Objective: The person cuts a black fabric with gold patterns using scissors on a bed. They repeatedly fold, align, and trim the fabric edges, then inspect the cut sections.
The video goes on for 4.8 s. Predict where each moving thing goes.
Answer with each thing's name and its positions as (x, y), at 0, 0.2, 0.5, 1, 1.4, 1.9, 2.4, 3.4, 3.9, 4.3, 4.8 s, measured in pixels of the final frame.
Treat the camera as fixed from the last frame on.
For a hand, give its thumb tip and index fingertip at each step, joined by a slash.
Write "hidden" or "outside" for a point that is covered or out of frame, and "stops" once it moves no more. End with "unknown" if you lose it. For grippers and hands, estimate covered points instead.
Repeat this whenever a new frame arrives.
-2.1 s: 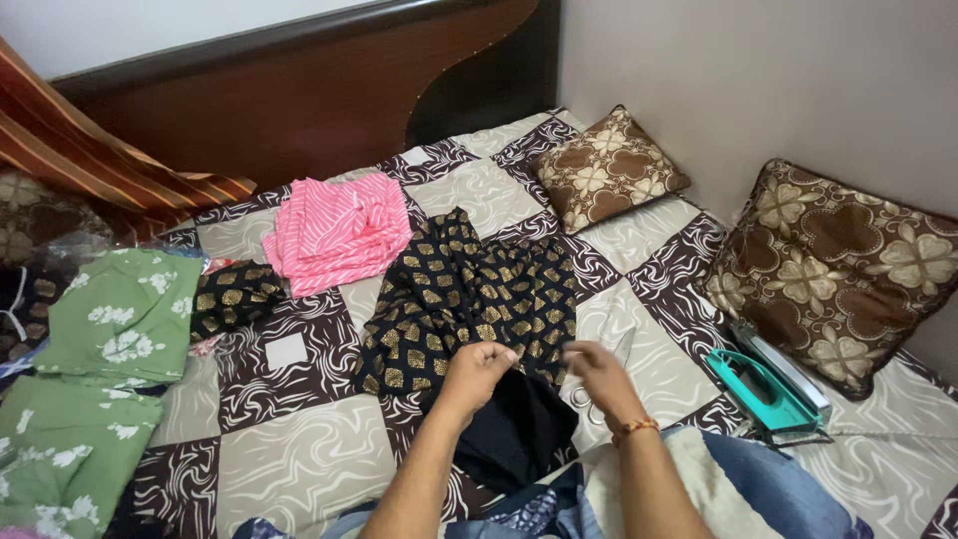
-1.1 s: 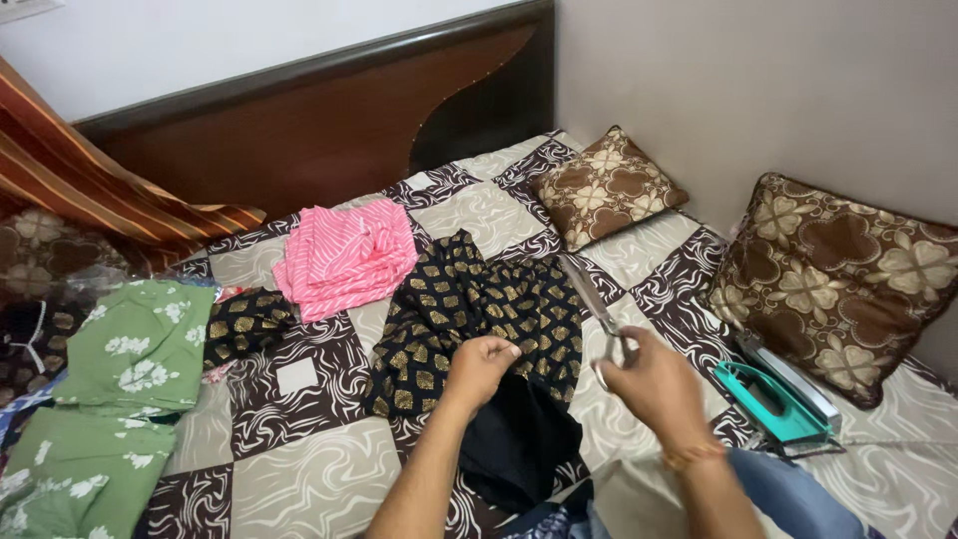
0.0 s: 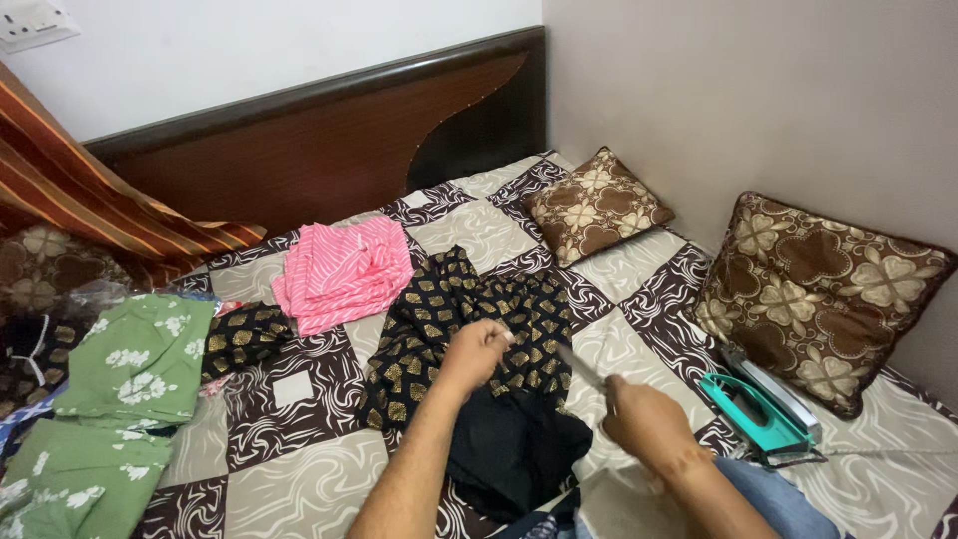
black garment with gold pattern and plain black lining: (472, 374) (472, 374) (472, 374) (472, 374) (472, 374) (472, 374) (472, 374) (473, 344) (472, 339) (483, 344) (466, 338)
silver scissors: (594, 380) (600, 381) (598, 416) stops
left hand: (511, 337)/(511, 343) (514, 323)/(515, 331) (533, 333)/(534, 341) (547, 316)/(550, 320) (495, 324)/(499, 328) (550, 354)/(560, 358) (510, 347)/(521, 350) (487, 387)/(486, 381) (506, 391)/(499, 389) (497, 413)/(490, 414) (525, 453)/(521, 450)
right hand: (614, 418)/(613, 394) (610, 412)/(616, 396) (566, 371)/(563, 347) (563, 342)/(558, 338) (583, 340)/(580, 339) (556, 363)/(549, 345) (629, 261)/(628, 264) (673, 334)/(686, 335) (629, 278)/(604, 261) (644, 364)/(630, 359) (661, 230)/(662, 216)

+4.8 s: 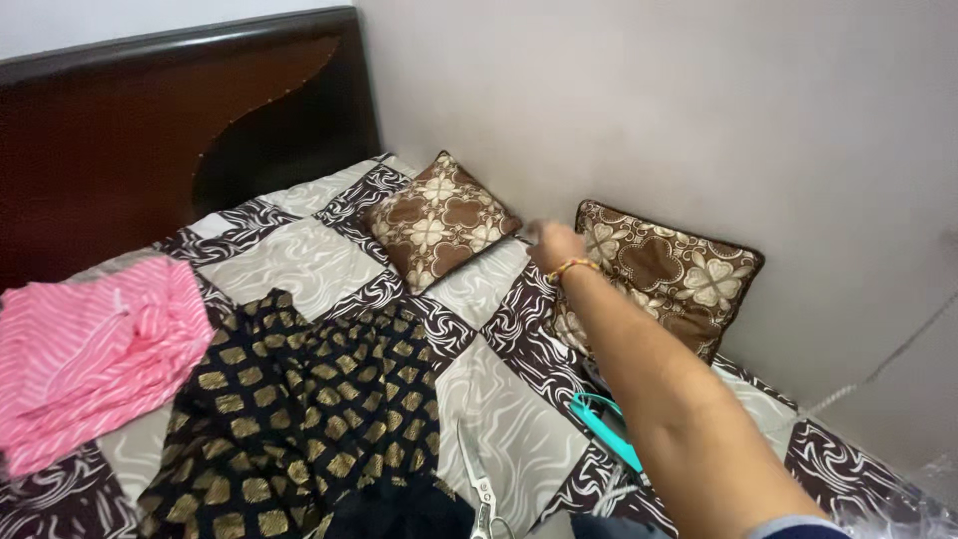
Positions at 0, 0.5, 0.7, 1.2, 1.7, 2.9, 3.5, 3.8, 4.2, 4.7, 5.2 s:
black garment with gold pattern and plain black lining: (307, 419) (307, 422) (324, 420) (319, 474) (272, 538) (286, 475) (273, 485) (271, 483) (270, 491) (307, 462) (276, 492)
left hand: (404, 532)/(399, 528) (398, 528)/(391, 526) (387, 511)/(382, 511) (321, 506)/(334, 502) outside outside/(318, 528) outside/(336, 516) outside outside/(332, 513) outside/(288, 534) outside/(362, 521)
right hand: (529, 250)/(528, 234) (563, 252)/(550, 237) (463, 377)/(476, 384) (401, 488)/(391, 486) (391, 485)/(380, 476) (381, 452)/(345, 483) (379, 460)/(389, 433) outside/(343, 535) (375, 486)/(367, 498) (426, 425)/(429, 439) (357, 515)/(361, 530)

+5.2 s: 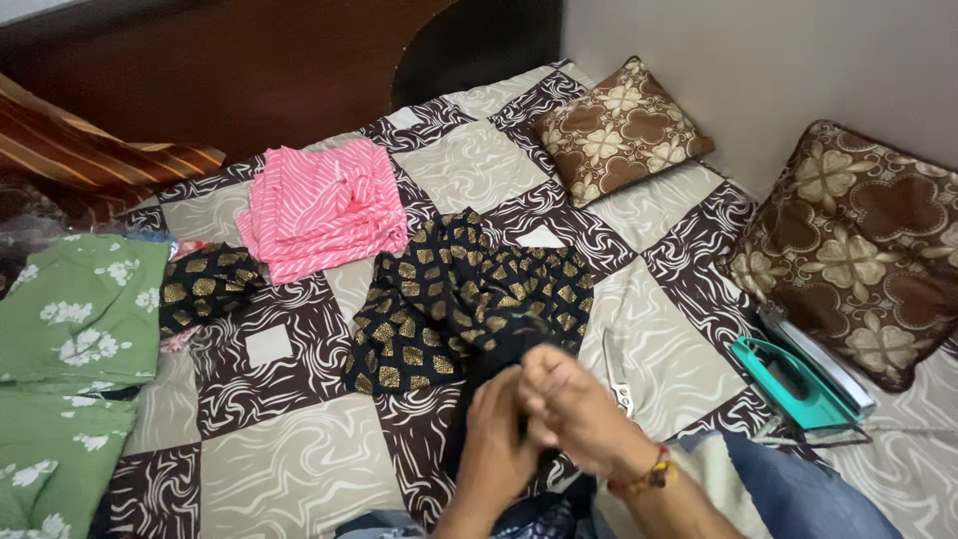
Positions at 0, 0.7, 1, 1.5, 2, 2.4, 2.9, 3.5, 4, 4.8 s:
black garment with gold pattern and plain black lining: (476, 326) (474, 354) (469, 346) (472, 358) (475, 359) (463, 357) (453, 359) (442, 362) (478, 353) (467, 356)
left hand: (536, 418)/(525, 381) (499, 406)/(485, 375) (505, 415)/(477, 365) (493, 422)/(480, 392) (438, 453)/(425, 430) (462, 457)/(437, 424) unknown
right hand: (534, 365)/(535, 380) (595, 408)/(606, 411) (552, 454)/(540, 472) (829, 251)/(808, 266) outside (662, 310)/(663, 312) (735, 199)/(743, 124) (636, 234)/(634, 220) (517, 404)/(518, 386) (533, 402)/(535, 365)

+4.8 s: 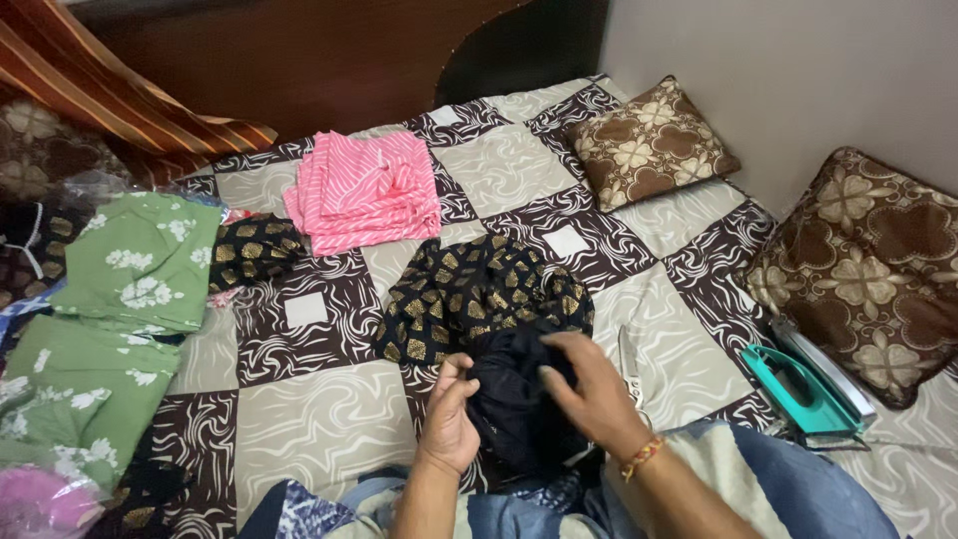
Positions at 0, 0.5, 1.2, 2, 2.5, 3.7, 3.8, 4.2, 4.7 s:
black garment with gold pattern and plain black lining: (491, 329) (499, 330) (503, 334) (499, 341) (502, 337) (488, 334) (495, 333) (486, 334) (555, 297)
left hand: (477, 384)/(469, 360) (497, 423)/(498, 408) (437, 374)/(441, 353) (488, 369)/(499, 365) (475, 358)/(497, 357) (494, 382)/(417, 349) (489, 401)/(428, 353) (477, 387)/(461, 363) (475, 370)/(467, 348)
right hand: (549, 374)/(552, 343) (566, 350)/(552, 345) (615, 328)/(608, 333) (513, 416)/(513, 414) (566, 370)/(558, 382) (522, 429)/(526, 427) (538, 415)/(535, 412) (545, 378)/(570, 344) (656, 293)/(670, 276)

